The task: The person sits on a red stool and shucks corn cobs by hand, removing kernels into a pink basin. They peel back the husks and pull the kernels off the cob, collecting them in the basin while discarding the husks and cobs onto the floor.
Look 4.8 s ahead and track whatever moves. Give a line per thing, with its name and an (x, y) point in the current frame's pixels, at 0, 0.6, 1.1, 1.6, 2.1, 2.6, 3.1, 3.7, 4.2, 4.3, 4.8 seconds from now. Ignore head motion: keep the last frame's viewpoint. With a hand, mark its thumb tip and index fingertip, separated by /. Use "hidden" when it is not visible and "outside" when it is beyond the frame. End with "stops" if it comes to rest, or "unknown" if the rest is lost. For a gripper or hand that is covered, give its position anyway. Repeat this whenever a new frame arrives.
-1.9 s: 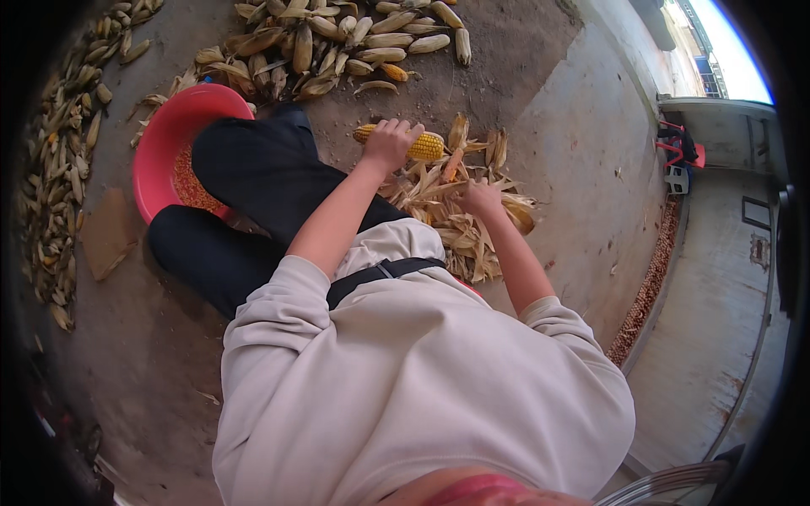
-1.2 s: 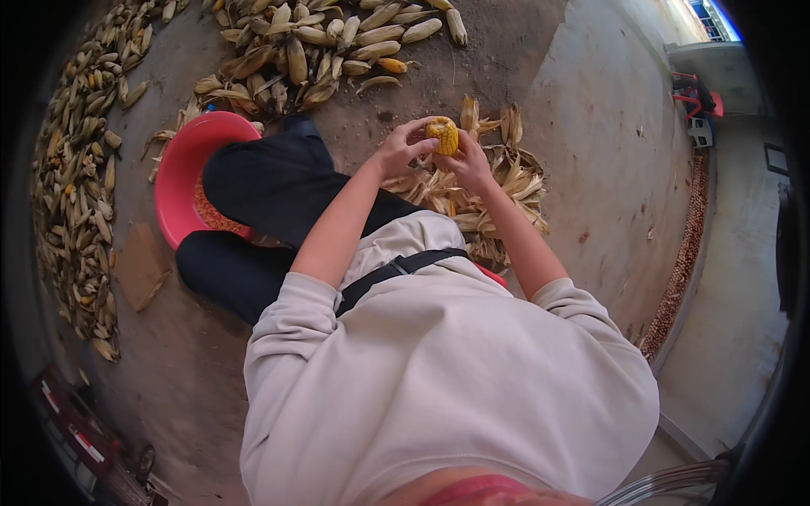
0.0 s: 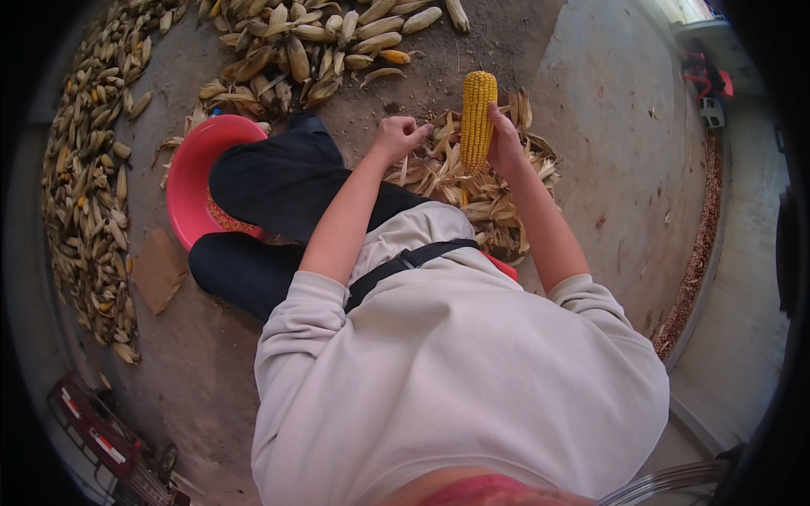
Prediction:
husked yellow corn cob: (477, 119) (463, 121) (458, 132) (469, 115) (457, 104) (485, 106) (464, 122) (443, 133) (474, 140) (473, 139) (468, 152)
left hand: (424, 130)/(418, 133) (452, 160)/(440, 150) (416, 119)/(418, 129) (442, 162)/(441, 141) (434, 126)/(437, 137) (429, 136)/(432, 138) (466, 134)/(454, 94) (432, 96)/(425, 102) (434, 106)/(430, 107) (437, 113)/(428, 101) (471, 117)/(456, 117)
right hand: (492, 105)/(468, 109) (460, 110)/(464, 106) (455, 116)/(460, 114) (492, 97)/(480, 95) (480, 100)/(473, 94) (513, 100)/(491, 92) (492, 109)/(463, 111) (429, 155)/(430, 130) (458, 161)/(467, 142) (459, 162)/(471, 142) (453, 174)/(463, 150)

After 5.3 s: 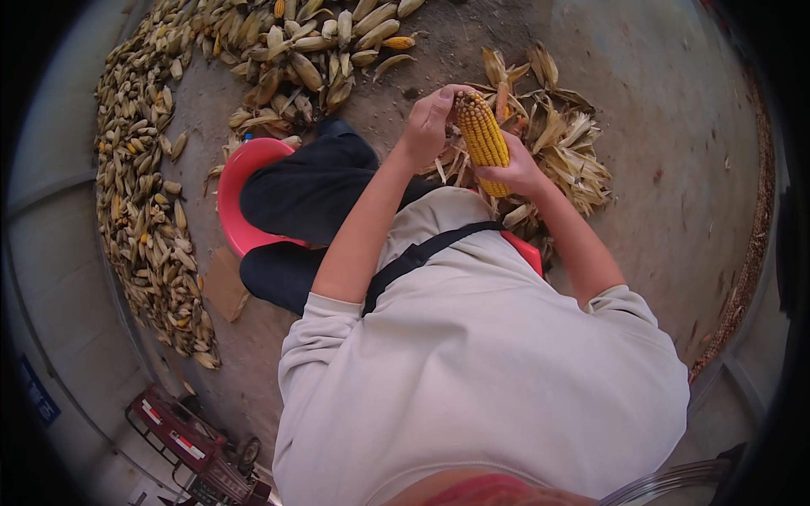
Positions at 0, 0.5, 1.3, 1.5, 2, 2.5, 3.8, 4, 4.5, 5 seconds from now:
husked yellow corn cob: (483, 140) (493, 132) (486, 120) (486, 117) (483, 122) (482, 123) (487, 117) stops
left hand: (449, 87)/(472, 93) (472, 100)/(462, 85) (464, 106)/(460, 97) (460, 113)/(455, 110) (455, 107)/(453, 93) (452, 110)/(449, 105) (423, 89)/(428, 100) (447, 107)/(445, 104) (478, 127)/(471, 133) (465, 108)/(460, 108)
right hand: (479, 171)/(470, 139) (480, 159)/(481, 127) (481, 144)/(497, 118) (482, 141)/(498, 114) (491, 142)/(500, 110) (494, 142)/(501, 112) (483, 146)/(494, 122) (483, 148)/(492, 123) (483, 137)/(495, 113) (487, 140)/(499, 114)

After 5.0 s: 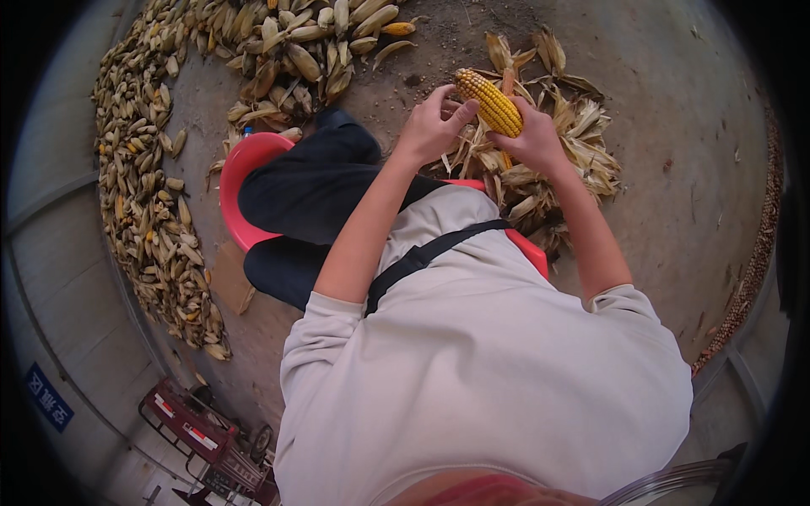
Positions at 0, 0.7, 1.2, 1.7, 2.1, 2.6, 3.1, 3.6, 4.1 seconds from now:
husked yellow corn cob: (492, 105) (498, 113) (498, 118) (504, 127) (487, 132) (446, 128) (448, 131) (461, 141) (464, 150)
left hand: (466, 101)/(461, 100) (428, 85)/(432, 79) (465, 105)/(461, 107) (422, 88)/(423, 94) (433, 102)/(442, 72) (427, 97)/(430, 85) (412, 104)/(432, 98) (410, 105)/(459, 91) (413, 99)/(452, 111)
right hand: (491, 135)/(504, 106) (491, 143)/(495, 111) (491, 146)/(491, 115) (510, 157)/(490, 127) (504, 170)/(467, 134) (457, 152)/(441, 141) (454, 168)/(452, 146) (476, 177)/(456, 155) (491, 177)/(458, 166)

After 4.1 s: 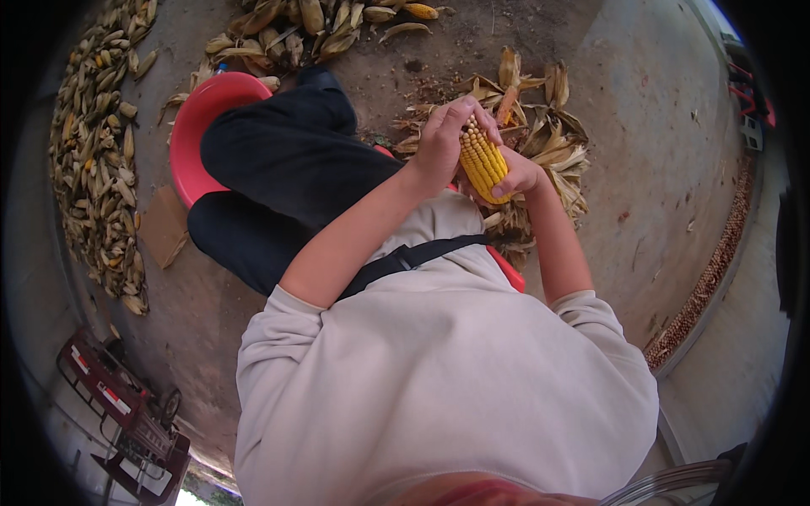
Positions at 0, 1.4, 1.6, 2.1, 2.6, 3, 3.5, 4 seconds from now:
husked yellow corn cob: (483, 162) (486, 171) (485, 172) (481, 165) (468, 154) (477, 141) (453, 145) (437, 106)
left hand: (461, 95)/(490, 121) (453, 96)/(515, 124) (450, 93)/(515, 124) (457, 93)/(490, 107) (458, 106)/(449, 121) (456, 91)/(459, 110) (430, 96)/(432, 109) (401, 79)/(418, 96)
right hand: (498, 195)/(461, 172) (492, 207)/(466, 135) (492, 207)/(465, 136) (489, 196)/(471, 164) (481, 184)/(472, 155) (486, 173)/(478, 154) (454, 172)/(460, 155) (461, 139)/(461, 102)

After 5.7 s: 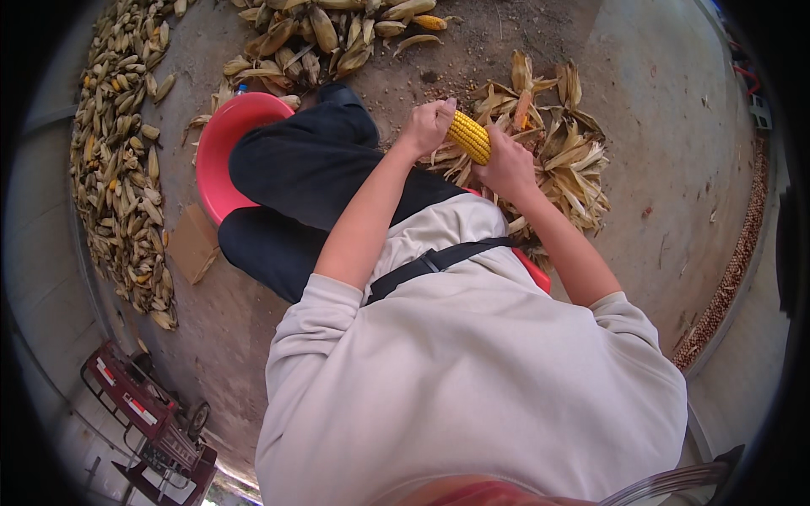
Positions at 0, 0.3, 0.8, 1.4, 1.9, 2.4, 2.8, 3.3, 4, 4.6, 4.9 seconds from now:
left hand: (455, 102)/(447, 115) (448, 103)/(441, 122) (445, 103)/(448, 117) (449, 102)/(451, 122) (446, 100)/(455, 124) (453, 104)/(448, 118) (445, 98)/(455, 119) (457, 109)/(460, 119) (458, 100)/(464, 118) (450, 105)/(442, 112) (450, 102)/(442, 108)
right hand: (478, 164)/(488, 133) (482, 169)/(489, 139) (475, 175)/(476, 145) (478, 164)/(489, 129) (486, 169)/(491, 131) (486, 163)/(490, 127) (492, 158)/(494, 125) (483, 175)/(481, 145) (486, 158)/(493, 124) unknown

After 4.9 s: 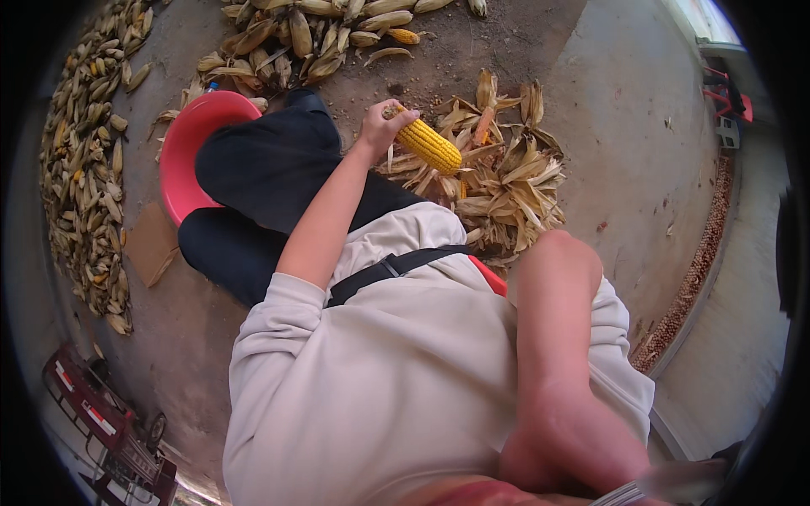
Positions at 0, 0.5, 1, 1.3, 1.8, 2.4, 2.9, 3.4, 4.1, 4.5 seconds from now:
husked yellow corn cob: (425, 142) (428, 138) (434, 146) (436, 148) (436, 150) (444, 152) (438, 156) (457, 147) (453, 150) (444, 154)
left hand: (417, 113)/(408, 119) (401, 98)/(406, 112) (391, 94)/(407, 107) (427, 116)/(418, 127) (414, 107)/(414, 126) (420, 109)/(419, 131) (429, 119)/(426, 134) (432, 130)/(424, 129) (428, 117)/(427, 126) (421, 120)/(423, 140)
right hand: outside (493, 241)/(524, 192) (438, 181)/(443, 149) (445, 176)/(456, 143) (445, 178)/(457, 146) (453, 174)/(462, 142) (441, 184)/(446, 152) (458, 170)/(472, 142) (463, 167)/(470, 138) (459, 172)/(464, 142)

